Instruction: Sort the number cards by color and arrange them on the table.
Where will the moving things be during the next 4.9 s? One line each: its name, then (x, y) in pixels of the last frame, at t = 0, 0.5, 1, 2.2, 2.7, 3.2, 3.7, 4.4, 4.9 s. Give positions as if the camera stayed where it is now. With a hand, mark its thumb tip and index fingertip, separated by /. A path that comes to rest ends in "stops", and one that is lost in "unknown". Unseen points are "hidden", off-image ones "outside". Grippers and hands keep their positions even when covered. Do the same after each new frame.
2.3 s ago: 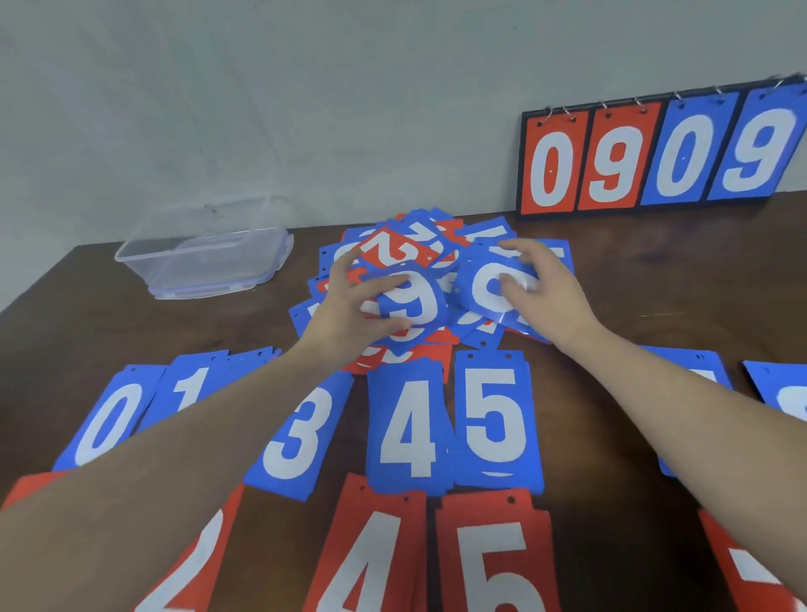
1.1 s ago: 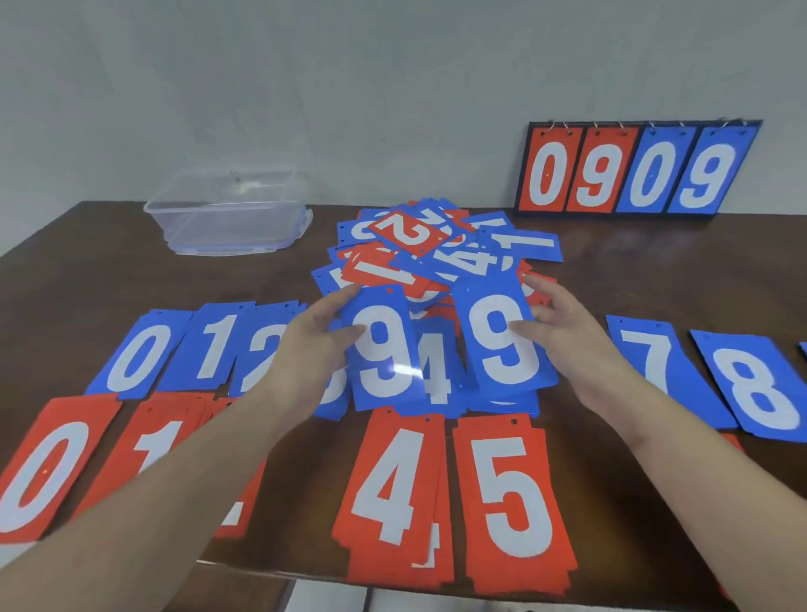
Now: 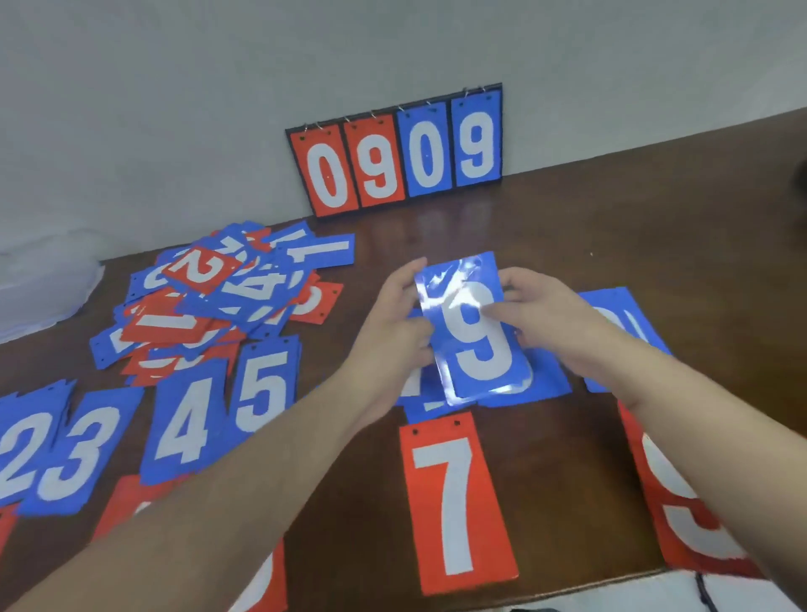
blue 9 card: (474, 329) (584, 342) (599, 316) stops
red 1 card: (166, 322) (166, 322) (166, 322) (166, 322) (171, 318) (152, 315) (120, 301) (157, 299) (222, 320)
blue 4 card: (252, 285) (252, 285) (252, 285) (252, 285) (252, 285) (235, 292) (265, 300) (308, 285) (357, 311)
left hand: (436, 329)/(433, 265) (518, 291)/(535, 265) (352, 302)/(364, 285) (190, 330)/(179, 293) (185, 326)/(177, 288) (174, 320)/(148, 269) (138, 308)/(128, 289) (155, 270)/(170, 284) (212, 311)/(206, 283)
right hand: (485, 306)/(476, 296) (616, 318)/(611, 272) (485, 301)/(480, 276) (270, 281)/(282, 252) (267, 268)/(281, 259) (225, 292)/(231, 262) (252, 313)/(272, 275) (302, 269)/(313, 259) (354, 295)/(348, 264)

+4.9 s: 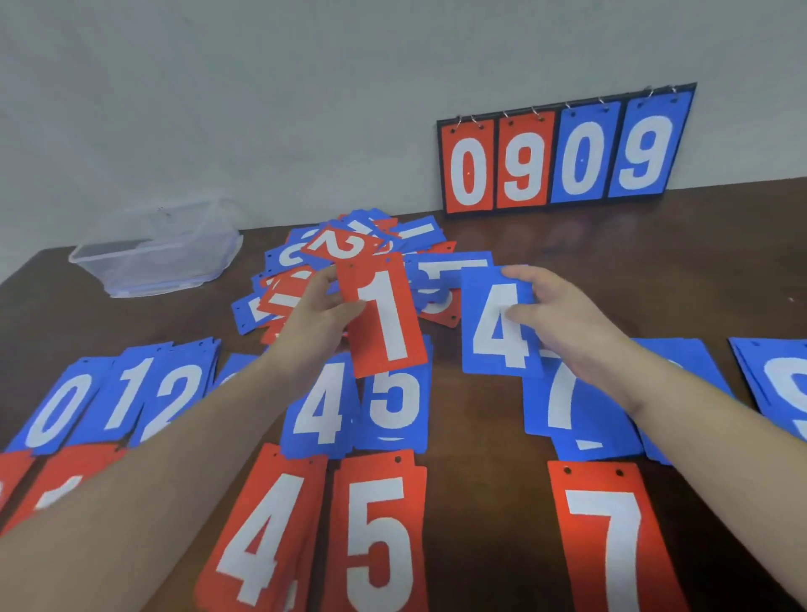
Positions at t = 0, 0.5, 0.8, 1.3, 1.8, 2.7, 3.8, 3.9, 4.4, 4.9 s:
red 1 card: (382, 314) (224, 435) (39, 511) (10, 536) (34, 470) stops
blue 4 card: (501, 322) (381, 375) (279, 385) (238, 376) (389, 374) (338, 409) stops
red 1 card: (285, 297) (285, 297) (285, 297) (285, 297) (285, 297) (298, 299) (282, 287) (269, 282) (240, 318) (98, 401)
blue 1 card: (451, 268) (451, 268) (451, 268) (451, 268) (451, 268) (440, 269) (438, 271) (441, 268) (389, 289) (294, 356)
left hand: (364, 301)/(362, 272) (203, 426)/(196, 366) (43, 473)/(37, 421) (65, 468)/(61, 422) (262, 368)/(274, 352) (297, 307)/(292, 285) (288, 293)/(262, 272) (283, 287)/(257, 264) (232, 301)/(225, 322) (91, 407)/(81, 368)
right hand: (504, 306)/(500, 271) (381, 349)/(371, 304) (283, 359)/(269, 325) (230, 347)/(228, 321) (383, 337)/(389, 316) (414, 284)/(423, 268) (422, 287)/(443, 245) (425, 289)/(447, 242) (393, 245)/(398, 256) (294, 325)/(299, 309)

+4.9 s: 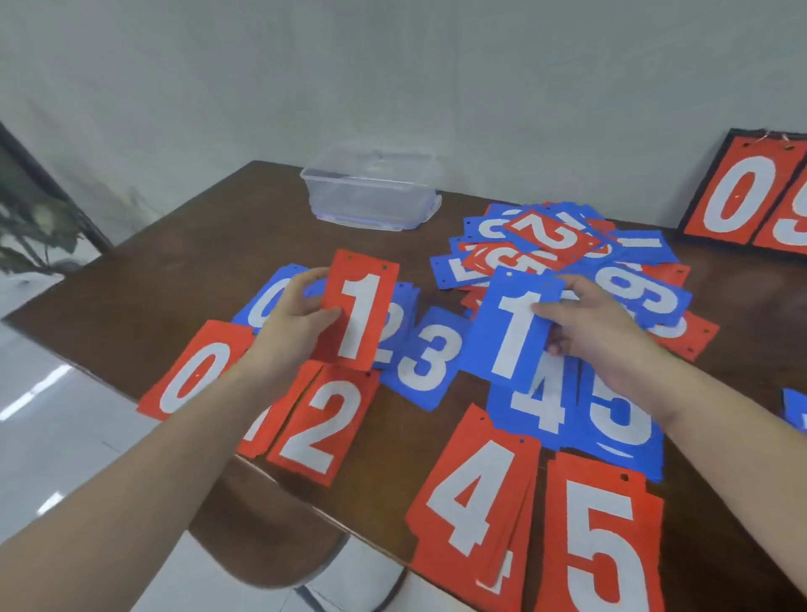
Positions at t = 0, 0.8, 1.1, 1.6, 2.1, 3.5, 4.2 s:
red 1 card: (354, 310) (244, 375) (244, 390) (260, 372) stops
blue 1 card: (513, 331) (370, 328) (330, 298) (328, 306) stops
blue 4 card: (586, 301) (586, 301) (586, 301) (586, 301) (586, 301) (576, 291) (514, 293)
blue 9 card: (637, 291) (637, 291) (637, 291) (637, 291) (637, 291) (674, 296) (639, 333)
left hand: (338, 313)/(341, 276) (230, 364)/(226, 323) (235, 377)/(242, 330) (282, 349)/(285, 316) (473, 306)/(479, 284) (548, 288)/(550, 254) (474, 278)/(477, 264)
right hand: (530, 301)/(536, 287) (386, 304)/(389, 284) (349, 280)/(349, 260) (379, 272)/(386, 256) (618, 303)/(614, 294) (667, 312)/(702, 271) (663, 322)/(665, 309)

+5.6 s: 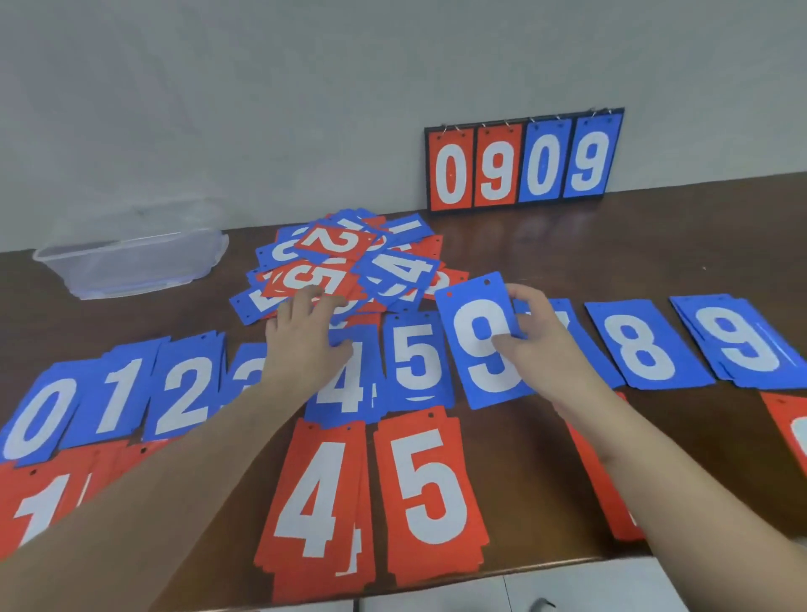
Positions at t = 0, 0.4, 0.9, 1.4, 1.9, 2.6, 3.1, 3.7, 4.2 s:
blue 9 card: (485, 341) (613, 316) (709, 330) (703, 325) stops
red 5 card: (310, 280) (310, 280) (310, 280) (310, 280) (310, 280) (310, 280) (330, 284) (320, 285) (328, 283)
blue 4 card: (401, 269) (401, 269) (401, 269) (401, 269) (401, 269) (401, 269) (412, 265) (435, 267) (438, 262)
left hand: (347, 341)/(341, 299) (450, 317)/(452, 294) (537, 304)/(541, 287) (469, 300)/(470, 281) (339, 303)/(335, 284) (333, 291)/(312, 264) (337, 291)/(325, 273) (339, 298)/(329, 271) (339, 292)/(328, 282)
right hand: (495, 337)/(497, 293) (627, 296)/(616, 280) (729, 316)/(738, 301) (609, 284)/(610, 267) (447, 278)/(444, 265) (388, 274)/(387, 260) (404, 274)/(417, 252) (420, 277)/(442, 252) (430, 261)/(444, 244)

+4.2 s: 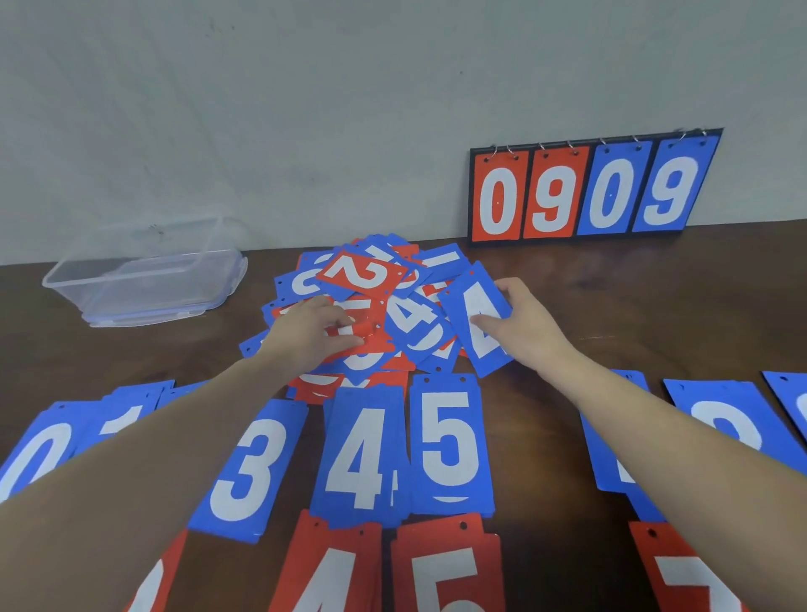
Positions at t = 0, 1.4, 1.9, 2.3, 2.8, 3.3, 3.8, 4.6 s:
red 5 card: (351, 326) (419, 417) (260, 459) (238, 485) (417, 543) (455, 591) (452, 560) (452, 560)
blue 4 card: (480, 318) (560, 422) (419, 445) (362, 443) stops
left hand: (361, 340)/(351, 324) (402, 388)/(419, 349) (249, 424)/(243, 380) (224, 451)/(201, 391) (375, 476)/(358, 460) (425, 522)/(431, 493) (343, 405)/(348, 402) (331, 336)/(322, 305)
right hand: (471, 312)/(488, 291) (567, 412)/(576, 354) (427, 409)/(434, 378) (374, 412)/(372, 367) (471, 395)/(469, 365) (502, 416)/(507, 390) (461, 397)/(462, 368) (406, 297)/(396, 284)

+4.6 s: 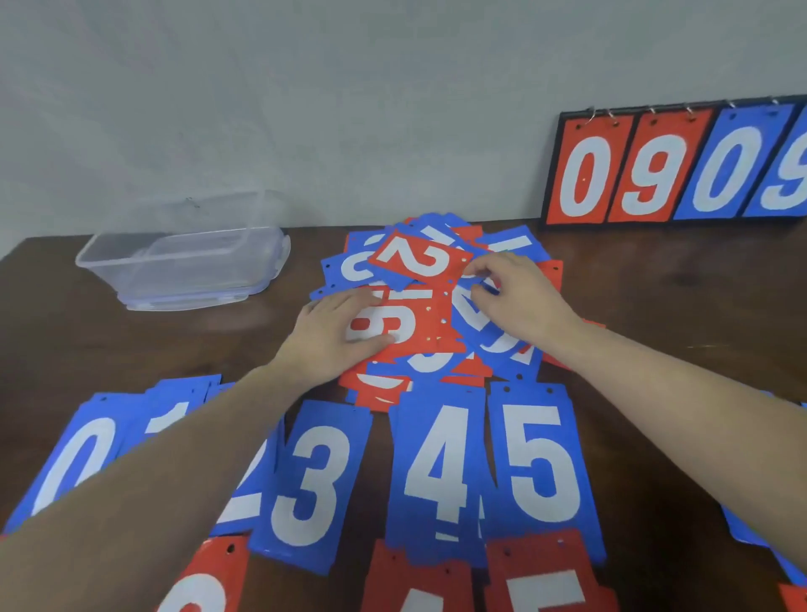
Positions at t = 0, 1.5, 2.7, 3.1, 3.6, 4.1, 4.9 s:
red 6 card: (388, 323) (351, 306) outside outside (293, 552) outside outside
red 2 card: (419, 257) (493, 260) outside outside outside stops
left hand: (393, 332)/(379, 294) (331, 299)/(338, 284) outside (6, 607)/outside (257, 512)/(249, 468) (553, 582)/(570, 519) outside/(678, 548)
right hand: (477, 288)/(465, 273) (554, 239)/(537, 241) (212, 537)/(195, 515) (188, 580)/(193, 507) (433, 472)/(427, 440) (743, 539)/(741, 513) outside

